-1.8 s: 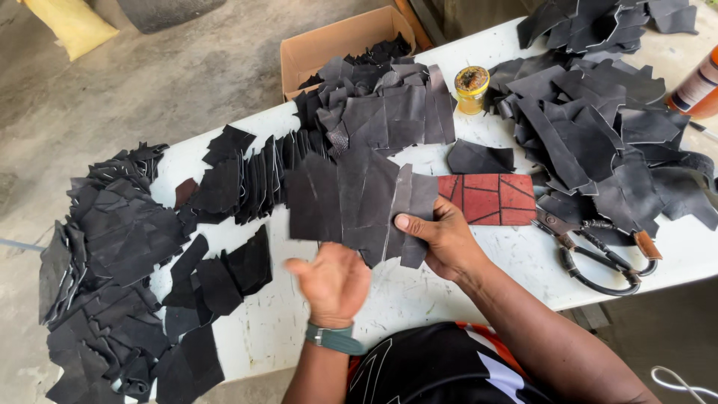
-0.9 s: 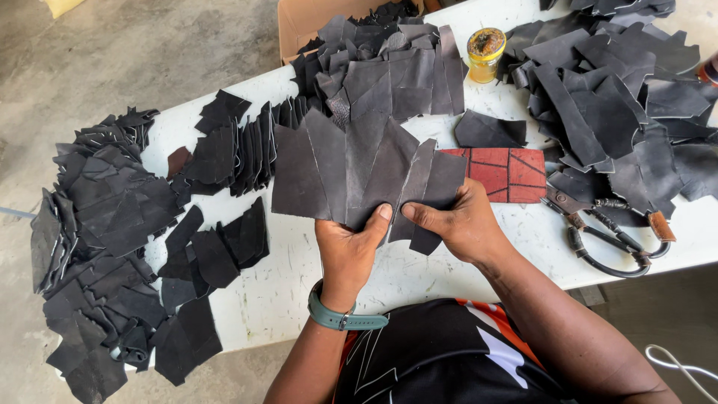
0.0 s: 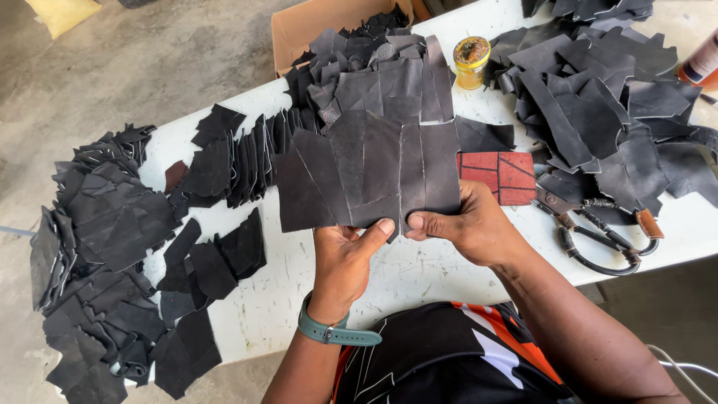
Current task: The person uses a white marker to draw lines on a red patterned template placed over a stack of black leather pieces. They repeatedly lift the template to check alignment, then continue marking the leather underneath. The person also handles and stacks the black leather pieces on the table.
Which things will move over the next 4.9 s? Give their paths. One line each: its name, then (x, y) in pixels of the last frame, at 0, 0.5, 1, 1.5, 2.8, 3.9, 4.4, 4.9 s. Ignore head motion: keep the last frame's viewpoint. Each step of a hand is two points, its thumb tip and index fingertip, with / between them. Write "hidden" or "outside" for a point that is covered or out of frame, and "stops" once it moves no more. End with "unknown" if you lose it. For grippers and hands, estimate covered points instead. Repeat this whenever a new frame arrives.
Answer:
black leather patchwork panel: (368, 174) (362, 170) (358, 177) (371, 257) (408, 259) (417, 259) (414, 254) (367, 253)
left hand: (387, 226)/(377, 198) (389, 221)/(385, 205) (391, 230)/(387, 220) (327, 243)/(359, 209) (400, 246)/(401, 232) (401, 232)/(404, 228) (404, 231)/(405, 229) (316, 188)/(298, 178)
right hand: (417, 221)/(415, 210) (411, 224)/(410, 209) (411, 229)/(409, 216) (436, 275)/(437, 269) (419, 246)/(420, 242) (421, 232)/(422, 228) (421, 232)/(422, 228) (403, 216)/(398, 185)

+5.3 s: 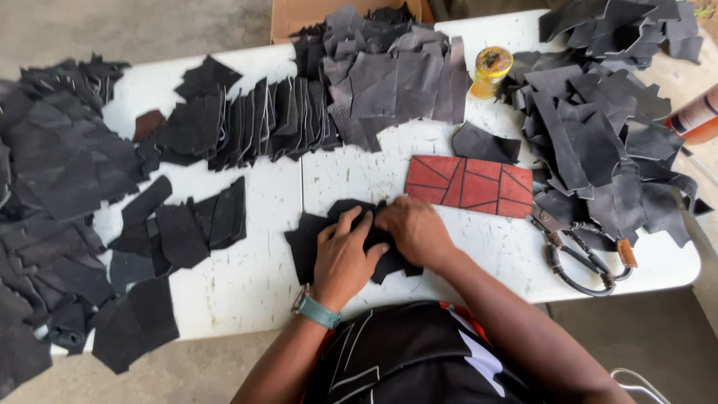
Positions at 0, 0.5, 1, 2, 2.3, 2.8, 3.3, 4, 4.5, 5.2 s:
black leather patchwork panel: (357, 241) (362, 241) (364, 236) (360, 234) (361, 232) (364, 232) (365, 230) (363, 226) (366, 228) (380, 247)
red patterned template: (469, 185) (469, 185) (469, 185) (469, 185) (469, 185) (469, 185) (469, 185) (469, 185) (469, 185) (479, 197)
left hand: (389, 247)/(370, 210) (396, 273)/(368, 211) (397, 269)/(369, 209) (397, 281)/(367, 207) (403, 279)/(367, 203) (398, 276)/(367, 205) (392, 269)/(365, 206) (379, 259)/(382, 225) (378, 255)/(376, 217) (338, 268)/(307, 238)
right hand: (383, 225)/(380, 227) (383, 217)/(383, 218) (385, 212)/(387, 215) (406, 252)/(399, 245) (386, 228)/(379, 203) (391, 253)/(389, 217) (398, 275)/(395, 241) (397, 274)/(396, 238) (397, 283)/(392, 247) (488, 226)/(521, 170)

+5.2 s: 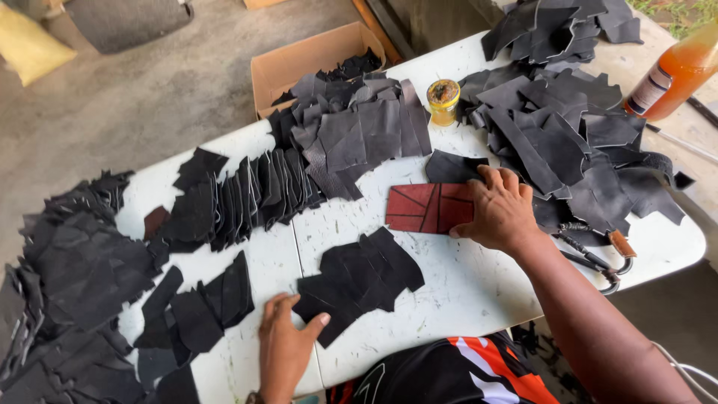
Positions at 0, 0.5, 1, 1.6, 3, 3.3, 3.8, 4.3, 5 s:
black leather patchwork panel: (359, 281) (355, 258) (357, 260) (366, 243) (367, 232) (366, 234) (361, 235) (364, 236) (368, 235)
red patterned template: (442, 209) (446, 192) (369, 262) (375, 278) (374, 239) (368, 239) (362, 239) (365, 240) (373, 241)
white marker pen: hidden hidden hidden (450, 177) (441, 202) (443, 204) (441, 211) (442, 203) (445, 204)
left hand: (323, 310)/(288, 288) (297, 269)/(304, 260) (319, 273)/(318, 254) (317, 277)/(315, 256) (317, 259)/(316, 240) (315, 260)/(317, 242) (313, 263)/(313, 241) (313, 263)/(316, 242) (322, 271)/(319, 240)
right hand: (455, 235)/(469, 175) (460, 202)/(461, 166) (444, 214)/(440, 193) (439, 169)/(428, 171) (419, 217)/(418, 214) (415, 216)/(417, 219) (416, 226)/(415, 223) (415, 227)/(413, 220) (421, 224)/(417, 217)

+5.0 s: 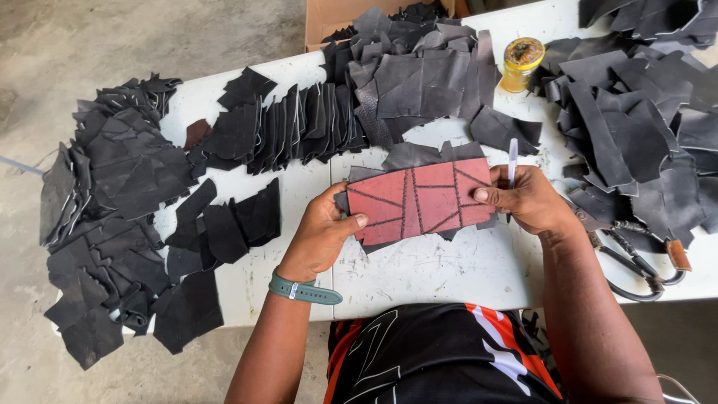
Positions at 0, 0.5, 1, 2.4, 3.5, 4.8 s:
left hand: (364, 219)/(367, 187) (356, 201)/(357, 178) (354, 202)/(353, 176) (357, 203)/(358, 181) (368, 213)/(363, 185) (360, 200)/(359, 190)

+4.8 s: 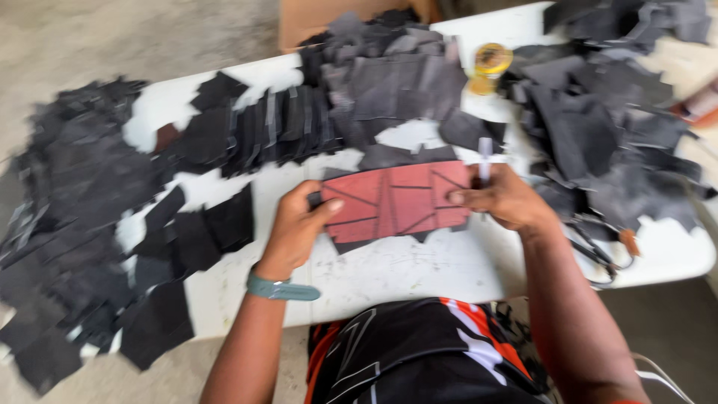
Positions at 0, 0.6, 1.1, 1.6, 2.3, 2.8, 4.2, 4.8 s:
left hand: (340, 204)/(339, 193) (333, 204)/(334, 189) (337, 209)/(338, 193) (344, 214)/(339, 189) (348, 214)/(341, 187) (341, 214)/(334, 188) (339, 207)/(336, 182) (334, 211)/(328, 184)
right hand: (454, 200)/(456, 192) (450, 190)/(452, 189) (452, 184)/(454, 190) (452, 182)/(451, 186) (455, 182)/(455, 189) (452, 192)/(453, 191) (450, 189)/(453, 192) (446, 200)/(456, 201)

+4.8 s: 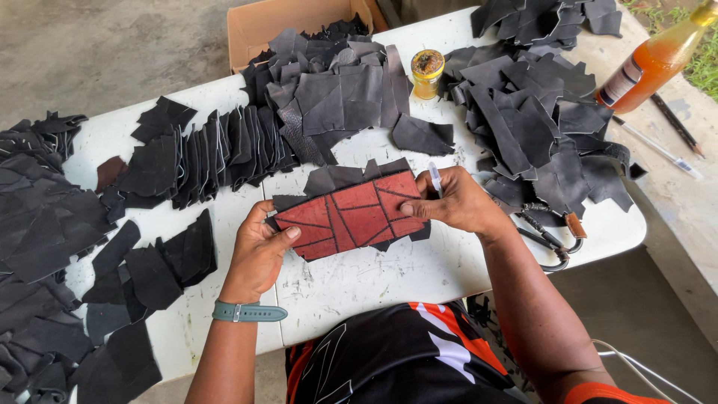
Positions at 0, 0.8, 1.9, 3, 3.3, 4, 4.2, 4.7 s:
red patterned template: (350, 215) (365, 216) (360, 215) (355, 220) (352, 223) (354, 218) stops
left hand: (295, 232)/(286, 205) (317, 234)/(306, 202) (302, 228)/(288, 199) (299, 234)/(293, 215) (297, 235)/(293, 215) (296, 231)/(297, 212) (299, 233)/(299, 214) (302, 230)/(295, 211)
right hand: (404, 209)/(414, 209) (423, 196)/(421, 196) (416, 207)/(410, 198) (406, 214)/(403, 204) (423, 191)/(413, 207) (410, 203)/(407, 198) stops

